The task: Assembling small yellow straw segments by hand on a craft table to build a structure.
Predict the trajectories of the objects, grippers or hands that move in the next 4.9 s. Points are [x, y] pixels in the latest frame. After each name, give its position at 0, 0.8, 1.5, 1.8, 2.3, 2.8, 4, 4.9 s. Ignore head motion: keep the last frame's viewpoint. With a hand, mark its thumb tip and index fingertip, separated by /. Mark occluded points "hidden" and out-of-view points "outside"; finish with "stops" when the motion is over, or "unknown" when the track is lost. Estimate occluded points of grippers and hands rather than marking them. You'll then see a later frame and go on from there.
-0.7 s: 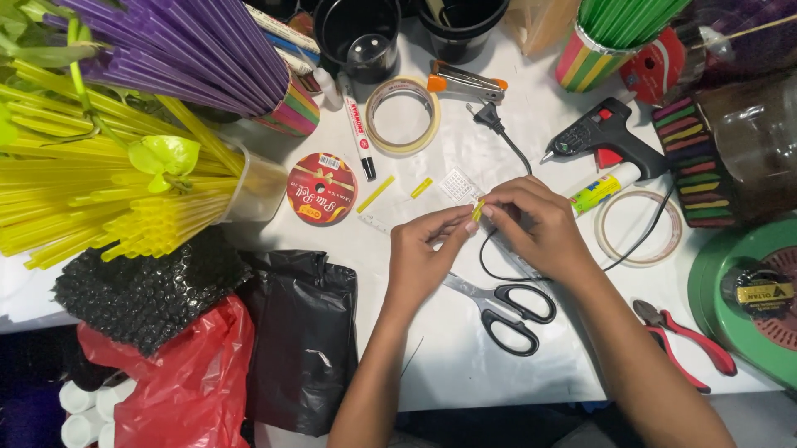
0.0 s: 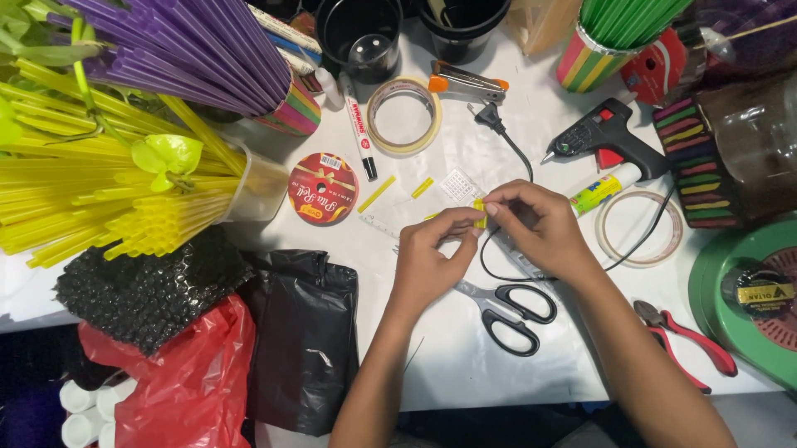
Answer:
short yellow straw segment: [481, 214] [485, 210] [489, 212] [490, 214] [493, 216] [491, 215] [497, 223] [493, 215]
left hand: [475, 230]/[486, 216] [487, 234]/[490, 228] [489, 234]/[495, 225] [491, 236]/[494, 226] [496, 239]/[499, 232] [494, 239]/[494, 227] [506, 249]/[504, 230] [498, 236]/[490, 216]
right hand: [489, 207]/[485, 203] [498, 204]/[490, 202] [501, 199]/[492, 198] [498, 200]/[492, 201] [504, 199]/[496, 209] [493, 210]/[485, 210] [497, 213]/[500, 201] [525, 191]/[493, 194]

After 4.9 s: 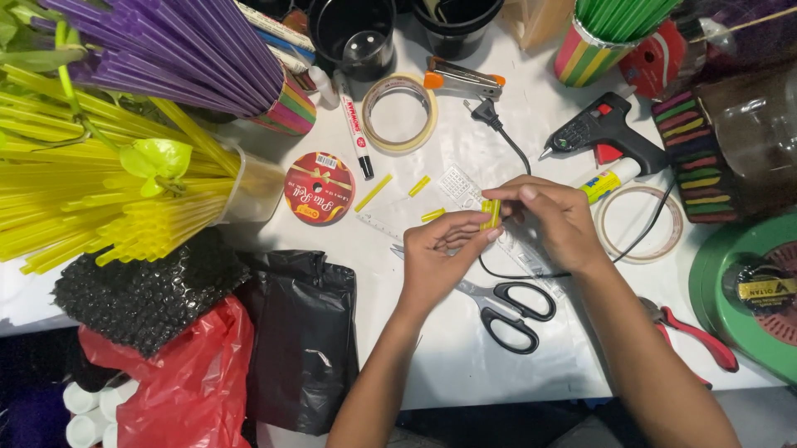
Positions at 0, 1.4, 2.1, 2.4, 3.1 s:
short yellow straw segment: [491, 213] [488, 232] [480, 227] [482, 217] [473, 205]
left hand: [497, 234]/[488, 214] [490, 242]/[492, 218] [475, 235]/[476, 223] [470, 224]/[468, 207] [459, 216]/[459, 195]
right hand: [523, 188]/[490, 192] [489, 215]/[485, 203] [489, 226]/[480, 214] [489, 226]/[484, 198] [493, 213]/[492, 201]

